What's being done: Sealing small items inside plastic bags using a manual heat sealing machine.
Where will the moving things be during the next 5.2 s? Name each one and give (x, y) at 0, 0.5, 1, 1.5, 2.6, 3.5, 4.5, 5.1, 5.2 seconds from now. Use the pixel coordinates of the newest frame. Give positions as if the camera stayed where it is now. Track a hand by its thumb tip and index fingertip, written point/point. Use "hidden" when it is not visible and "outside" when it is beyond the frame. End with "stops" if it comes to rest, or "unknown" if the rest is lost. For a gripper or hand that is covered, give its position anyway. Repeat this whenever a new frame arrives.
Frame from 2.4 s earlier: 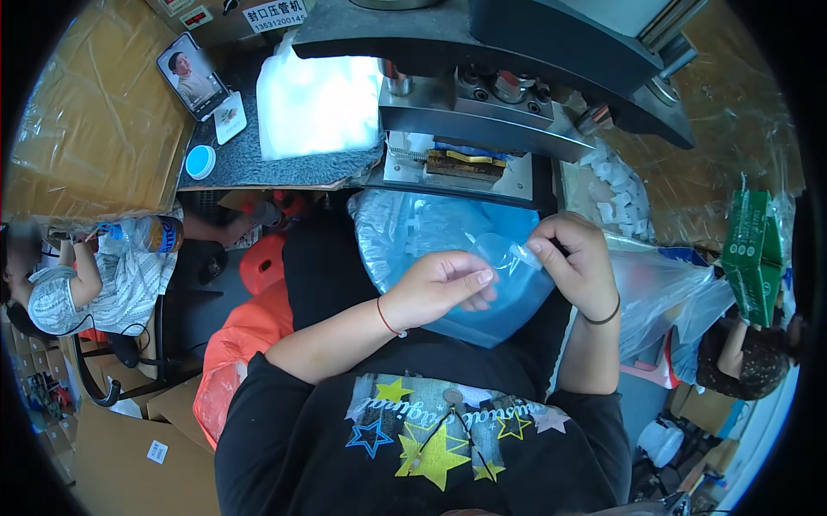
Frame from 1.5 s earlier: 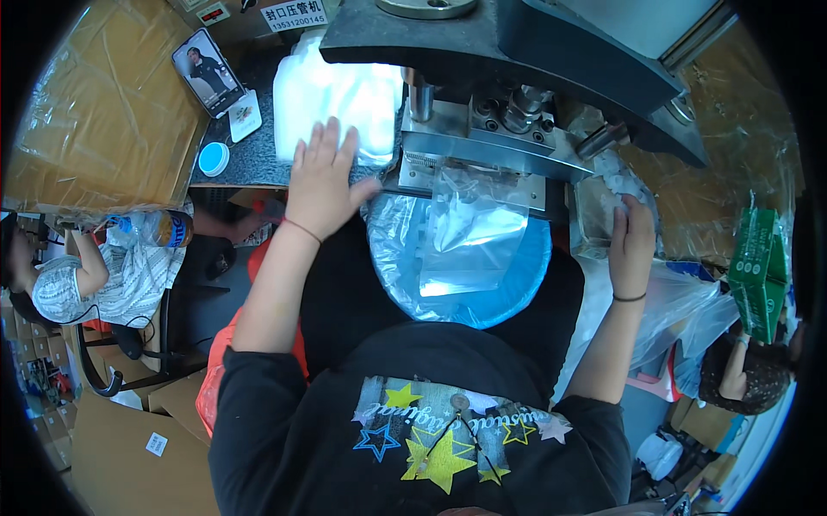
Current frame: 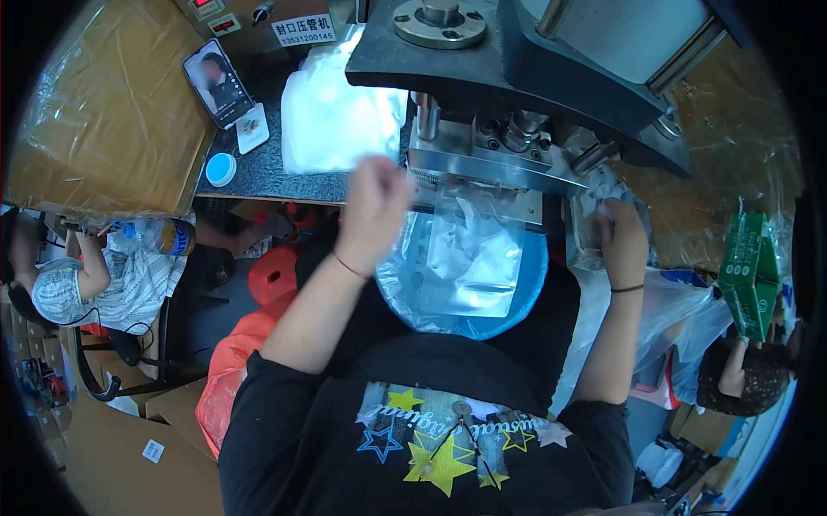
clear plastic pouch: hidden (423, 225) (500, 301) (474, 255) hidden hidden hidden hidden hidden
clear plastic pouch: hidden hidden hidden hidden (487, 275) (474, 254) hidden hidden hidden
clear plastic pouch: hidden hidden hidden hidden hidden hidden (498, 307) (471, 248) (471, 250)
white plastic spout: hidden (507, 243) (523, 254) hidden hidden hidden hidden hidden hidden
left hand: (411, 184)/(393, 159) (389, 225)/(392, 224) (478, 294)/(487, 299) (457, 236)/(459, 218) (468, 280)/(467, 288) (430, 207)/(419, 179) (482, 289)/(492, 296) (467, 236)/(474, 222) (454, 223)/(449, 206)
right hand: (603, 218)/(607, 205) (526, 237)/(524, 230) (531, 246)/(529, 241) (589, 219)/(592, 203) (526, 238)/(523, 232) (605, 221)/(607, 207) (525, 247)/(525, 243) (594, 218)/(598, 194) (595, 215)/(600, 193)

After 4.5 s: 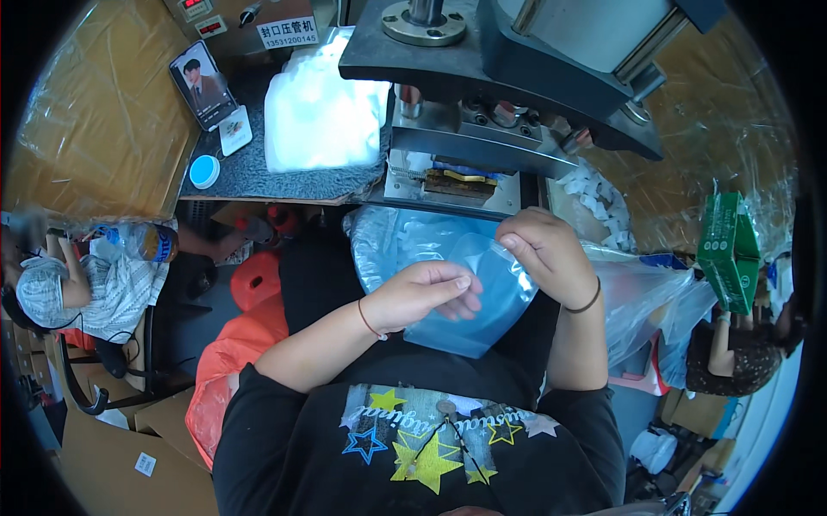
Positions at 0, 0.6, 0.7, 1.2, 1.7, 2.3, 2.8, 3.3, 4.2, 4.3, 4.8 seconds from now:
clear plastic pouch: (481, 297) (452, 242) (451, 244) (452, 243) hidden hidden hidden hidden hidden hidden hidden
clear plastic pouch: hidden hidden hidden (358, 186) (469, 265) (461, 247) (453, 241) hidden hidden hidden hidden
clear plastic pouch: hidden hidden hidden hidden hidden hidden (340, 189) (441, 254) (456, 241) stops
white plastic spout: hidden hidden hidden (587, 195) (504, 226) hidden hidden hidden hidden hidden hidden
left hand: (465, 280)/(475, 287) (447, 230)/(453, 217) (434, 218)/(428, 203) (340, 209)/(343, 194) (441, 265)/(446, 271) (447, 246)/(454, 233) (352, 204)/(351, 170) (415, 258)/(418, 259) (437, 221)/(441, 210) (397, 189)/(379, 161) (394, 235)/(395, 241)
right hand: (504, 236)/(505, 233) (571, 209)/(574, 186) (572, 207)/(575, 185) (578, 206)/(586, 197) (509, 232)/(513, 218) (565, 202)/(570, 183) (574, 201)/(575, 193) (541, 214)/(543, 205) (572, 211)/(573, 198) (576, 210)/(579, 195) (497, 235)/(498, 215)

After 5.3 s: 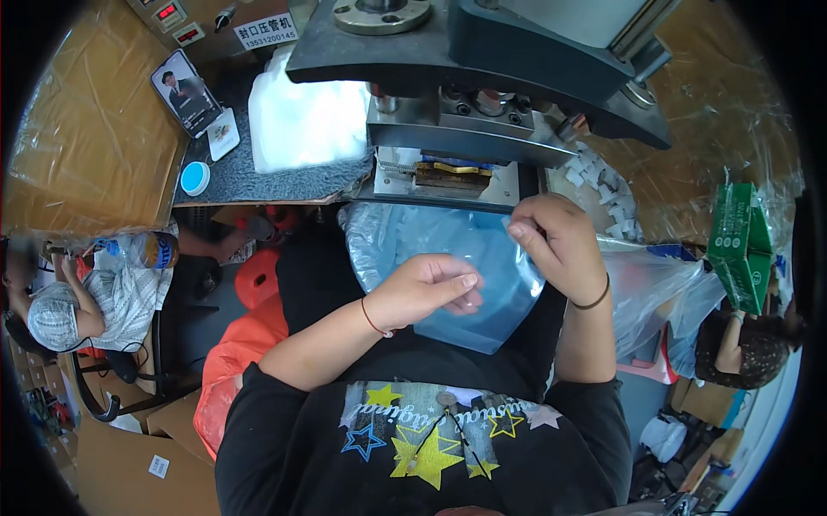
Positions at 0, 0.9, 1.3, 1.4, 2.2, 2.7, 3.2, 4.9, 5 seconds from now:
clear plastic pouch: (486, 292) (452, 243) (450, 244) (450, 244) hidden hidden hidden hidden hidden
clear plastic pouch: hidden hidden (319, 185) (350, 188) (464, 235) (450, 241) hidden hidden hidden
clear plastic pouch: hidden hidden hidden hidden (326, 165) (321, 170) (454, 243) stops
white plastic spout: hidden hidden hidden (519, 219) (472, 179) hidden hidden hidden hidden
left hand: (472, 278)/(478, 288) (426, 209)/(422, 189) (337, 203)/(340, 185) (341, 210)/(347, 207) (452, 249)/(464, 241) (353, 205)/(350, 167) (413, 252)/(418, 244) (335, 166)/(322, 131) (340, 178)/(330, 141)
right hand: (518, 223)/(520, 225) (574, 194)/(577, 178) (569, 202)/(567, 193) (535, 212)/(532, 203) (582, 190)/(584, 174) (583, 198)/(581, 183) (528, 228)/(531, 212) (542, 233)/(539, 215) (543, 231)/(540, 215)

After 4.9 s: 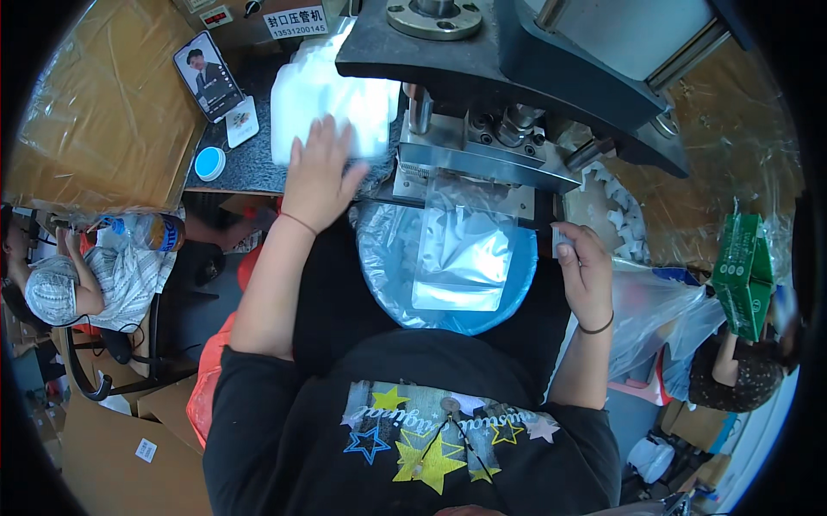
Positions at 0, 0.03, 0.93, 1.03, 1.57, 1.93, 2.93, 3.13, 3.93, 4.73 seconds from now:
clear plastic pouch: (347, 134) (347, 134) (505, 279) (500, 282) (468, 247) (466, 241) hidden hidden hidden hidden
clear plastic pouch: hidden hidden hidden hidden hidden hidden (485, 293) (474, 248) (470, 268) hidden
clear plastic pouch: hidden hidden hidden hidden hidden hidden hidden hidden (421, 223) (482, 283)
white plastic spout: (560, 240) (560, 239) (529, 223) (524, 236) (479, 179) hidden hidden hidden hidden hidden
white plastic spout: hidden hidden hidden hidden hidden hidden (514, 233) (483, 179) hidden hidden
left hand: (355, 164)/(346, 127) (360, 177)/(354, 139) (473, 282)/(481, 289) (475, 284)/(483, 290) (459, 236)/(464, 233) (362, 157)/(342, 116) (477, 296)/(486, 295) (465, 248)/(476, 242) (384, 235)/(388, 231) (472, 290)/(484, 279)
right hand: (555, 249)/(553, 230) (556, 247)/(555, 230) (541, 223)/(537, 220) (532, 232)/(529, 229) (580, 211)/(580, 191) (581, 205)/(581, 186) (560, 235)/(554, 215) (605, 219)/(609, 203) (529, 234)/(528, 230) (562, 220)/(558, 203)

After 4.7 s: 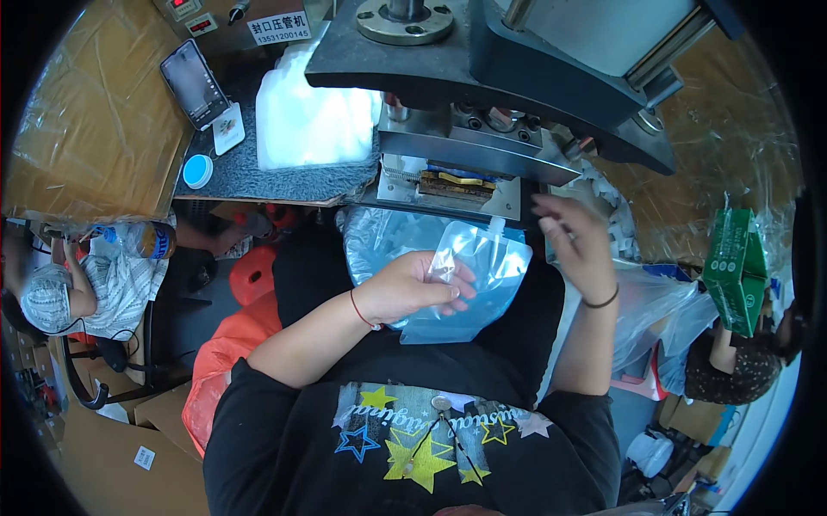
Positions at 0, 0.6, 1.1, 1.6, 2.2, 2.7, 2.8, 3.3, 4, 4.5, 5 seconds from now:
clear plastic pouch: (468, 284) (453, 247) (454, 250) hidden hidden hidden hidden hidden hidden hidden hidden
clear plastic pouch: hidden hidden (335, 189) (447, 259) (485, 298) (448, 252) (446, 252) (446, 252) hidden hidden hidden
clear plastic pouch: hidden hidden hidden hidden hidden hidden hidden (374, 212) (477, 299) (445, 246) (450, 251)
white plastic spout: hidden hidden (594, 213) (477, 216) (506, 248) hidden hidden hidden hidden hidden hidden
white plastic spout: hidden hidden hidden hidden hidden hidden hidden (567, 211) (505, 248) hidden hidden
left hand: (457, 291)/(470, 280) (446, 232)/(455, 218) (340, 202)/(340, 171) (427, 268)/(430, 266) (470, 302)/(478, 306) (425, 224)/(422, 211) (374, 179)/(357, 155) (352, 228)/(356, 217) (461, 297)/(471, 298) (442, 235)/(448, 231) (344, 195)/(337, 164)
right hand: (547, 218)/(542, 200) (562, 199)/(566, 187) (581, 214)/(588, 197) (485, 223)/(490, 214) (518, 238)/(517, 228) (574, 209)/(579, 189) (578, 203)/(583, 185) (565, 225)/(572, 202) (512, 243)/(506, 237) (587, 218)/(592, 205) (593, 217)/(592, 196)

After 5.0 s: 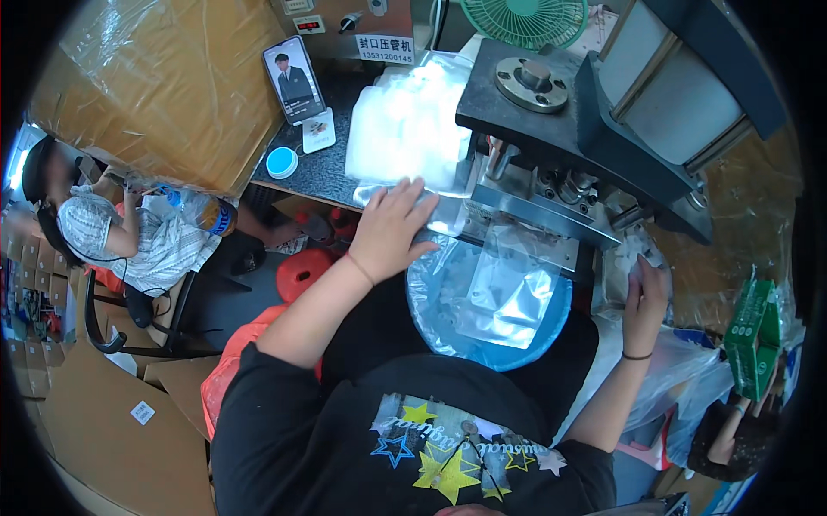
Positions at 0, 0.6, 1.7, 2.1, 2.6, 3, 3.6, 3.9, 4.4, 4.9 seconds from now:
clear plastic pouch: (413, 206) (514, 302) (517, 283) hidden hidden hidden hidden hidden hidden hidden
clear plastic pouch: hidden hidden (421, 211) (521, 303) (536, 321) (526, 336) (513, 293) (513, 293) hidden hidden
clear plastic pouch: hidden hidden hidden hidden hidden hidden hidden (411, 218) (532, 317) (513, 286)
white plastic spout: hidden hidden hidden hidden hidden hidden hidden hidden (564, 291) (534, 227)
left hand: (424, 218)/(424, 188) (493, 303)/(495, 312) (422, 237)/(426, 205) (483, 299)/(484, 297) (510, 326)/(511, 333) (509, 339)/(516, 339) (441, 190)/(421, 152) (420, 243)/(421, 218) (508, 319)/(509, 328) (501, 293)/(511, 287)
right hand: (638, 280)/(640, 261) (558, 271)/(557, 266) (637, 276)/(642, 264) (579, 278)/(575, 276) (586, 282)/(585, 276) (596, 281)/(596, 265) (624, 269)/(628, 255) (621, 282)/(622, 274) (563, 293)/(567, 287) (620, 270)/(622, 254)

